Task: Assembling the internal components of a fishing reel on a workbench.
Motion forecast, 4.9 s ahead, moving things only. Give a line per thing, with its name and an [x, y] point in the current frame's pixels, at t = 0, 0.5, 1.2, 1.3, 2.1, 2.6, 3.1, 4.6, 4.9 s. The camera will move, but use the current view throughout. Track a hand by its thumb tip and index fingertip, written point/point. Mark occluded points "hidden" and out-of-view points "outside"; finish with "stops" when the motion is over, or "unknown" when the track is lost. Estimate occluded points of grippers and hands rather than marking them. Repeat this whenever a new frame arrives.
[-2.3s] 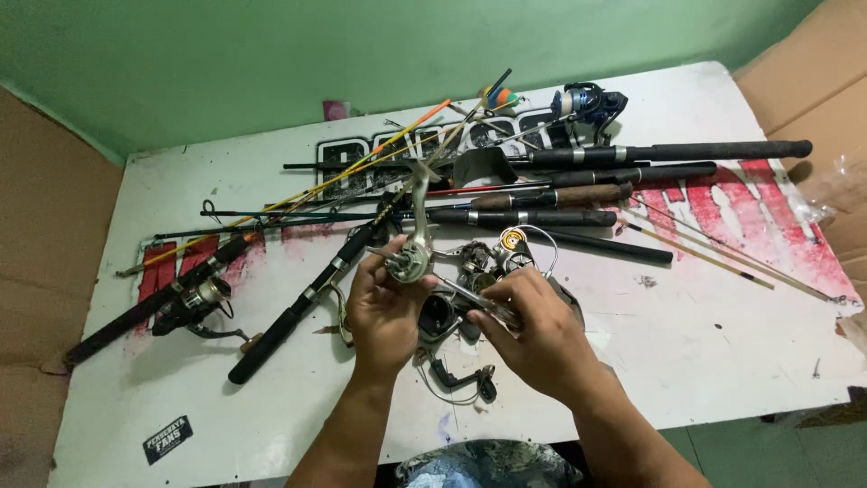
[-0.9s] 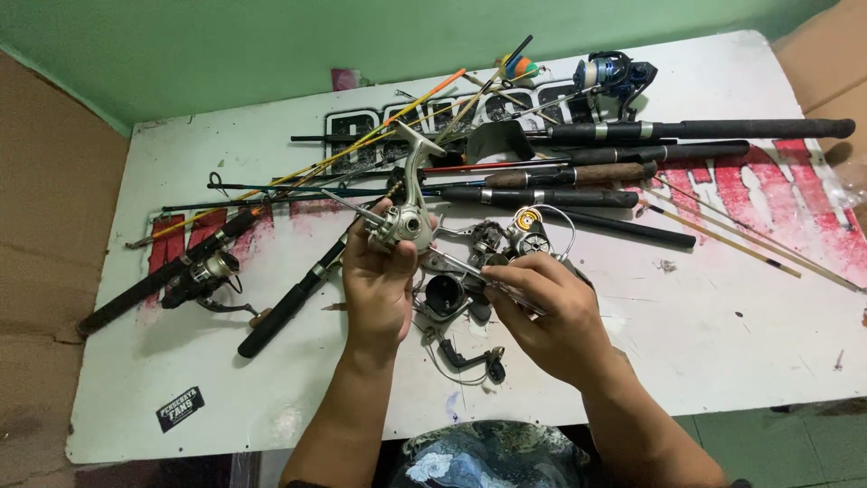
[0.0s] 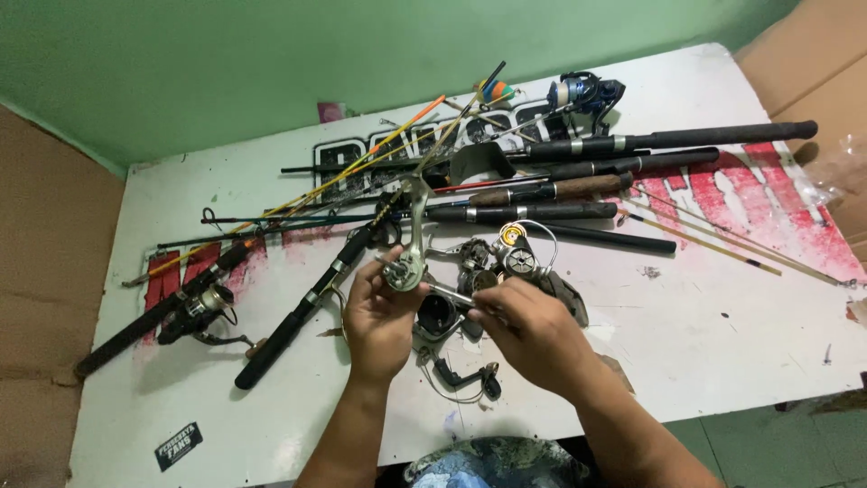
silver fishing reel body: [406, 264] [409, 268] [406, 275] [408, 279] [412, 287] [416, 283] [388, 269] [410, 249] [408, 268]
metal screwdriver: [462, 298] [466, 307] [465, 315] [467, 316] [480, 329] [483, 325] [452, 304] [473, 292] [469, 307]
left hand: [429, 290]/[394, 249] [428, 296]/[404, 257] [423, 302]/[400, 264] [425, 306]/[398, 270] [431, 313]/[405, 277] [435, 309]/[411, 273] [409, 295]/[383, 260] [428, 272]/[406, 241] [425, 289]/[405, 256]
right hand: [483, 313]/[477, 303] [480, 320]/[484, 315] [475, 327]/[484, 323] [479, 324]/[483, 321] [493, 340]/[497, 333] [488, 335]/[491, 328] [475, 320]/[471, 310] [492, 307]/[490, 295] [488, 324]/[489, 312]

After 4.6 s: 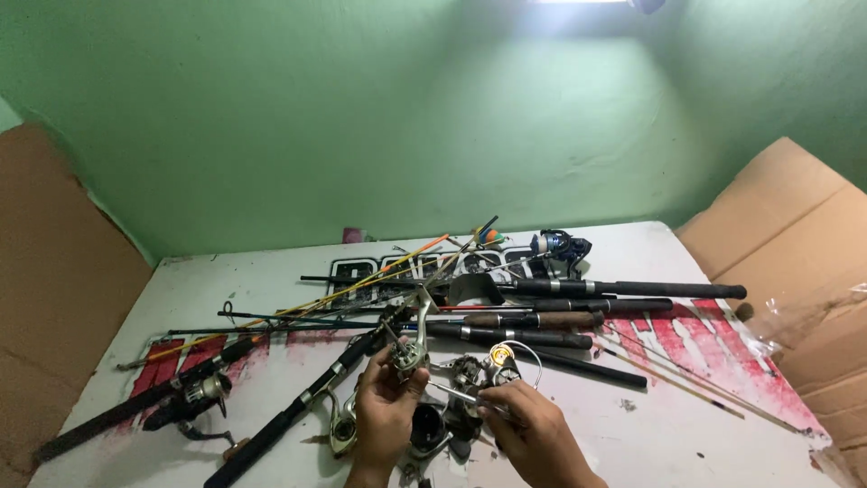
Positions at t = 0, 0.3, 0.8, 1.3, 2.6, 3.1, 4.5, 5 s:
silver fishing reel body: [412, 350] [408, 368] [410, 377] [384, 368] [383, 406] [387, 405] [437, 414] [442, 405]
silver reel rotor with bail wire: [508, 375] [508, 375] [508, 375] [508, 375] [508, 375] [508, 375] [467, 356] [476, 356]
metal screwdriver: [467, 399] [462, 416] [459, 414] [489, 381] hidden hidden [549, 413] [549, 413]
left hand: [426, 374]/[408, 342] [422, 391]/[407, 356] [427, 402]/[407, 360] [392, 390]/[377, 352] [381, 419]/[374, 382] [386, 420]/[371, 390] [458, 428]/[442, 387] [457, 420]/[444, 377]
right hand: [484, 416]/[483, 403] [478, 435]/[481, 421] [473, 429]/[477, 418] [502, 411]/[491, 377] [526, 403]/[525, 388] [520, 382]/[551, 341] [489, 347]/[476, 337] [497, 349]/[479, 341]

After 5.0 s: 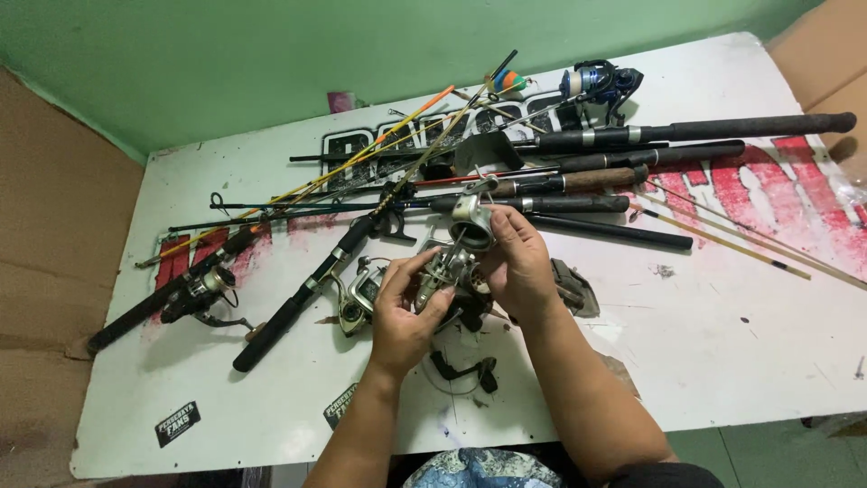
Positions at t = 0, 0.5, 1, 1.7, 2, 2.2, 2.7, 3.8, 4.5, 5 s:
silver fishing reel body: [438, 278] [434, 238] [420, 236] [431, 223] [418, 219] stops
silver reel rotor with bail wire: [473, 224] [461, 182] [459, 184] [456, 189] [442, 199] [446, 195] [439, 201] [430, 201] [433, 201] [438, 205]
left hand: [454, 291]/[438, 249] [454, 253]/[439, 213] [435, 251]/[430, 216] [455, 234]/[438, 193] [435, 231]/[418, 205] [434, 226]/[418, 207] [440, 236]/[422, 203] [418, 224]/[422, 195] [439, 235]/[439, 209] [441, 232]/[436, 205]
right hand: [497, 214]/[477, 207] [485, 172]/[472, 161] [483, 177]/[471, 168] [468, 196]/[479, 167] [454, 209]/[472, 170] [444, 217]/[457, 182] [443, 228]/[448, 188] [433, 231]/[469, 162] [443, 225]/[445, 193] [437, 233]/[444, 186]

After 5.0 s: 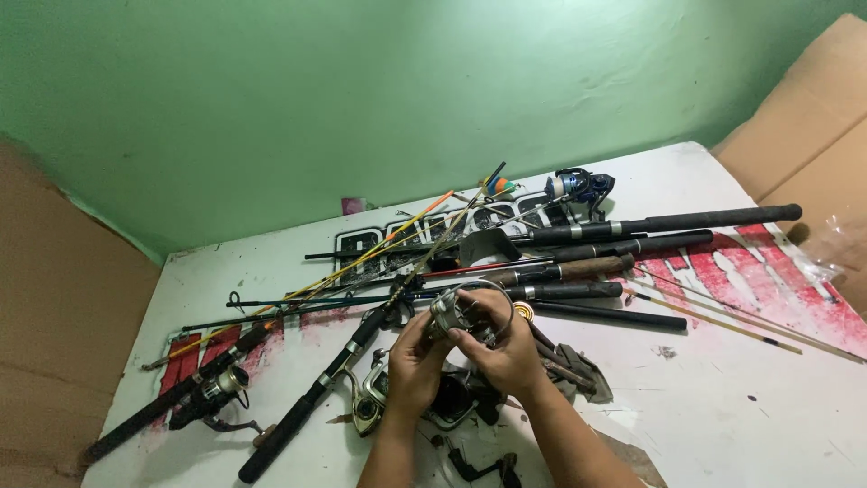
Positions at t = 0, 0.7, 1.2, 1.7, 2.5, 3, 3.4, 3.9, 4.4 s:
silver fishing reel body: [433, 327] [432, 329] [429, 330] [429, 316] [425, 306] [413, 305] [404, 308] [401, 318] [392, 321]
silver reel rotor with bail wire: [454, 312] [457, 318] [453, 317] [458, 313] [452, 308] [444, 303] [434, 302] [436, 308] [424, 307]
left hand: [454, 336]/[447, 309] [455, 342]/[445, 311] [454, 342]/[440, 315] [452, 337]/[445, 315] [443, 339]/[449, 321] [442, 336]/[436, 310] [438, 335]/[426, 311] [451, 344]/[428, 323] [448, 337]/[421, 320]
right hand: [452, 338]/[457, 293] [459, 345]/[457, 301] [455, 344]/[453, 300] [452, 341]/[454, 299] [460, 335]/[465, 286] [474, 318]/[474, 285] [466, 331]/[476, 290] [455, 326]/[470, 279] [471, 317]/[476, 286]

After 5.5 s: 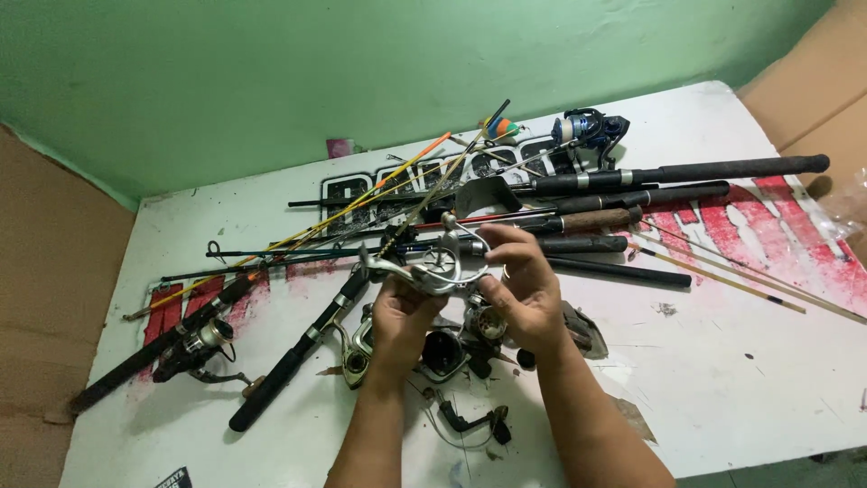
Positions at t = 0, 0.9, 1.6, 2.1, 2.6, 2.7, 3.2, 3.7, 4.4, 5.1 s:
silver fishing reel body: [400, 272] [382, 267] [391, 265] [393, 268] [387, 272] [385, 271] [393, 272] stops
silver reel rotor with bail wire: [442, 264] [417, 254] [433, 255] [438, 261] [428, 258] [428, 260] [437, 260] [435, 262] [437, 261] [444, 266]
right hand: [479, 280]/[485, 253] [461, 275]/[471, 237] [456, 283]/[460, 241] [463, 276]/[467, 245] [491, 274]/[480, 263] [476, 270]/[474, 255] [447, 283]/[456, 249] [456, 279]/[470, 238] [469, 275]/[470, 240] [451, 290]/[467, 230]

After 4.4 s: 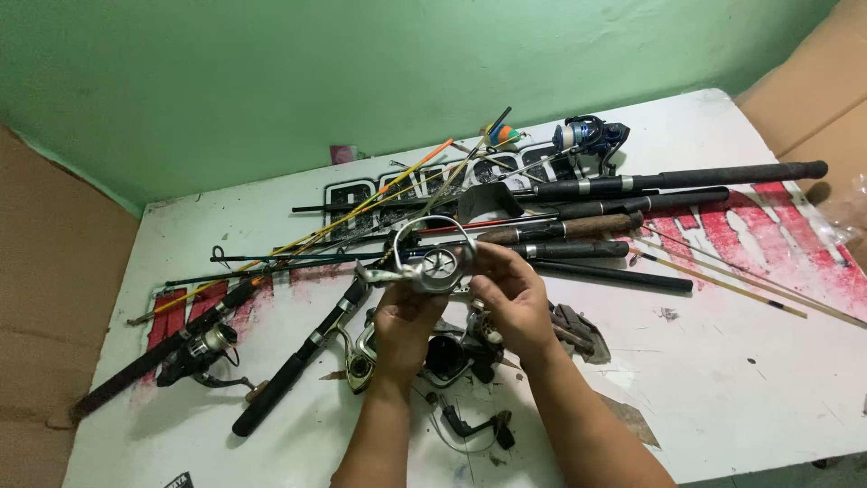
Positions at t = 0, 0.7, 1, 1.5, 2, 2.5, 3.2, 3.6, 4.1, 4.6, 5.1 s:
silver fishing reel body: [396, 275] [400, 278] [397, 276] [396, 276] [393, 273] [402, 281] [401, 276] [385, 275] [374, 273] stops
silver reel rotor with bail wire: [439, 266] [446, 271] [442, 266] [442, 267] [436, 265] [445, 265] [444, 273] [422, 274] [413, 274] stops
left hand: [445, 300]/[429, 281] [456, 304]/[436, 274] [445, 303]/[430, 280] [449, 301]/[430, 281] [442, 304]/[425, 278] [450, 305]/[424, 276] [432, 305]/[420, 262] [407, 296]/[403, 267] [399, 295]/[390, 265] stops
right hand: [470, 280]/[471, 245] [453, 294]/[469, 235] [455, 290]/[466, 240] [458, 287]/[472, 238] [462, 283]/[471, 242] [451, 300]/[458, 253] [451, 292]/[456, 270] [454, 301]/[456, 276] [544, 303]/[544, 288] [486, 335]/[493, 306] [476, 361]/[467, 318]

